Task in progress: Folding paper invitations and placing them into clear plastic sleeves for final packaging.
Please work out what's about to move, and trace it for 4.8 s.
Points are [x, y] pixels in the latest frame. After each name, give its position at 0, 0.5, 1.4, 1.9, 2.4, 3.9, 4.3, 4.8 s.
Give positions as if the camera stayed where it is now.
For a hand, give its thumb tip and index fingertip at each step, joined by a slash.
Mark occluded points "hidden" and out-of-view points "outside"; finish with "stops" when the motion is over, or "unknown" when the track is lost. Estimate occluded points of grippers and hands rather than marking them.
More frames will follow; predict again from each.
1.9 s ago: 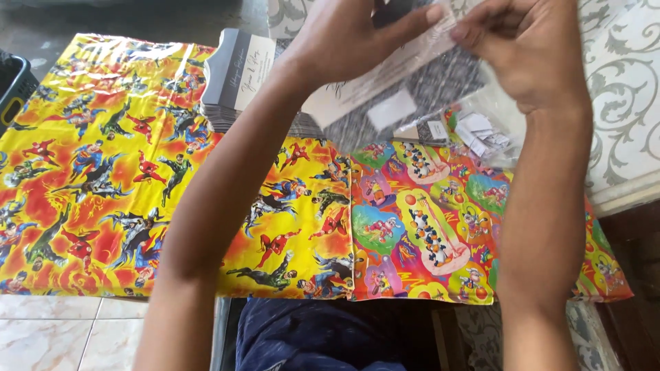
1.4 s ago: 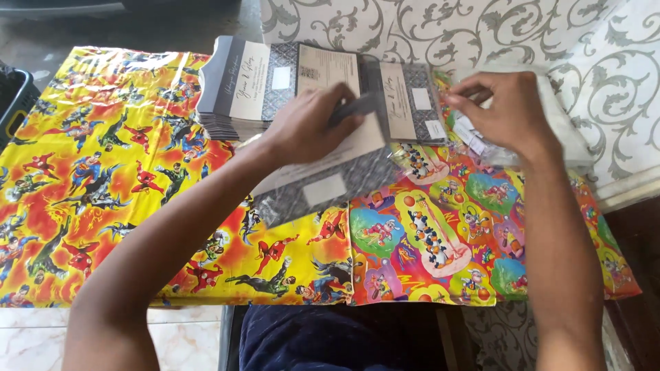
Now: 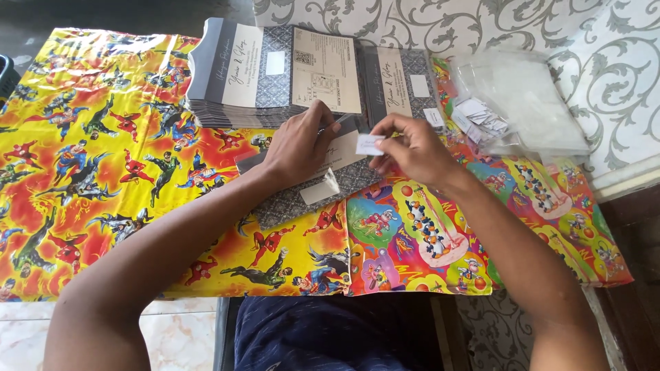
grey and cream invitation in clear sleeve: [309, 173] [311, 175] [315, 171] [390, 203] [388, 204] [405, 208] [414, 208] [416, 212]
small white name label: [370, 145] [362, 164] [340, 173] [395, 180] [391, 183] [406, 182] stops
left hand: [337, 126]/[330, 125] [337, 124]/[330, 123] [336, 122]/[325, 113] [343, 141]/[336, 120] [341, 152]/[341, 144] [330, 179]/[347, 182] [333, 191]/[356, 191] [331, 185]/[352, 188]
right hand: [380, 145]/[370, 142] [373, 159]/[373, 152] [378, 152]/[385, 124] [392, 134]/[386, 134] [389, 147]/[383, 140] [414, 162]/[401, 158] [365, 162]/[390, 161] [350, 175]/[381, 176]

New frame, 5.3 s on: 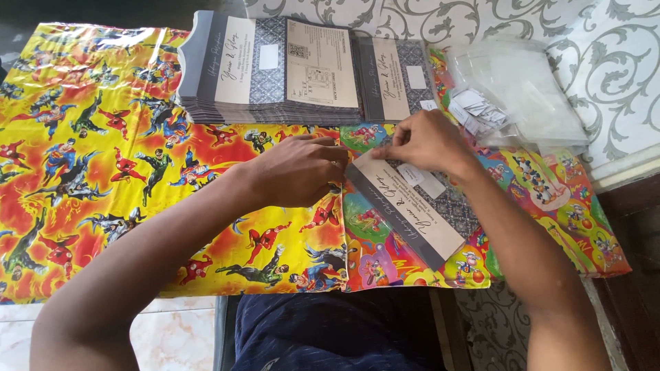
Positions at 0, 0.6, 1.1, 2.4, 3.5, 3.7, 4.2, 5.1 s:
grey and cream invitation in clear sleeve: [412, 204] [414, 202] [412, 206] [413, 203] [411, 204] [412, 204] [413, 202] [405, 85]
small white name label: [410, 174] [410, 173] hidden [410, 174] [411, 173] [411, 173] [411, 173] [389, 155]
left hand: [330, 181]/[349, 184] [331, 181]/[349, 182] [326, 179]/[347, 181] [320, 177]/[346, 183] [319, 178]/[346, 184] [320, 180]/[346, 184] [319, 179]/[345, 185] [341, 130]/[332, 79]
right hand: [371, 156]/[402, 158] [399, 141]/[421, 148] [345, 168]/[375, 174] [390, 142]/[417, 148] [354, 162]/[391, 168] [373, 149]/[407, 156] [397, 134]/[425, 146] [448, 74]/[455, 64]

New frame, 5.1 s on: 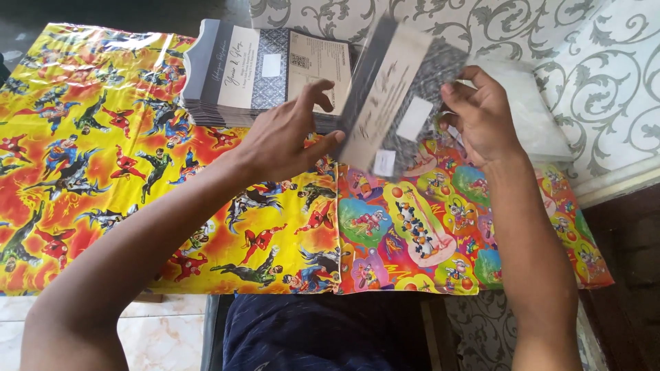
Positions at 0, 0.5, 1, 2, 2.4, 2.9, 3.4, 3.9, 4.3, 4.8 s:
grey and cream invitation in clear sleeve: [400, 98] [364, 116] [371, 115] [381, 118] [382, 121] [384, 115] [376, 71] [397, 70] [371, 89] [367, 90]
small white name label: [384, 163] [308, 141] [314, 136] [326, 134] [326, 140] [330, 136] [348, 136] [382, 133] [380, 148] [375, 141]
left hand: [339, 138]/[332, 90] [320, 101]/[306, 85] [321, 111]/[322, 103] [325, 117]/[327, 101] [326, 118]/[330, 103] [325, 125]/[331, 107] [324, 120]/[321, 98] [339, 137]/[338, 116] [336, 140]/[340, 121] [334, 135]/[339, 119]
right hand: [441, 89]/[447, 81] [428, 105]/[433, 84] [414, 119]/[411, 101] [423, 128]/[415, 118] [421, 128]/[413, 125] [423, 126]/[415, 118] [424, 112]/[427, 80] [415, 102]/[423, 94] [396, 122]/[403, 113] [392, 132]/[396, 123]

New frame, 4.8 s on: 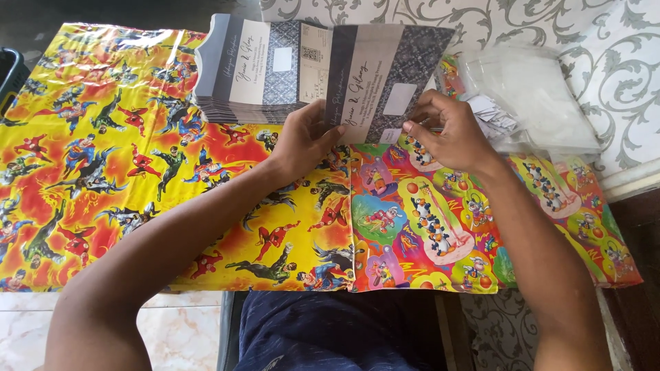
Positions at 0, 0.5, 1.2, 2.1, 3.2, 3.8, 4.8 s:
grey and cream invitation in clear sleeve: [382, 82] [382, 70] [381, 82] [382, 79] [382, 45] [442, 26] [411, 82]
small white name label: [390, 136] [400, 137] [397, 146] [398, 144] [406, 114] [459, 81] [443, 111]
left hand: [347, 131]/[353, 114] [331, 116]/[325, 94] [331, 121]/[338, 104] [335, 128]/[340, 99] [332, 117]/[337, 92] [334, 121]/[339, 101] [330, 121]/[339, 102]
right hand: [408, 126]/[411, 117] [415, 121]/[414, 108] [408, 125]/[406, 115] [409, 122]/[406, 112] [403, 135]/[423, 65] [446, 101]/[487, 33] [448, 128]/[444, 94]

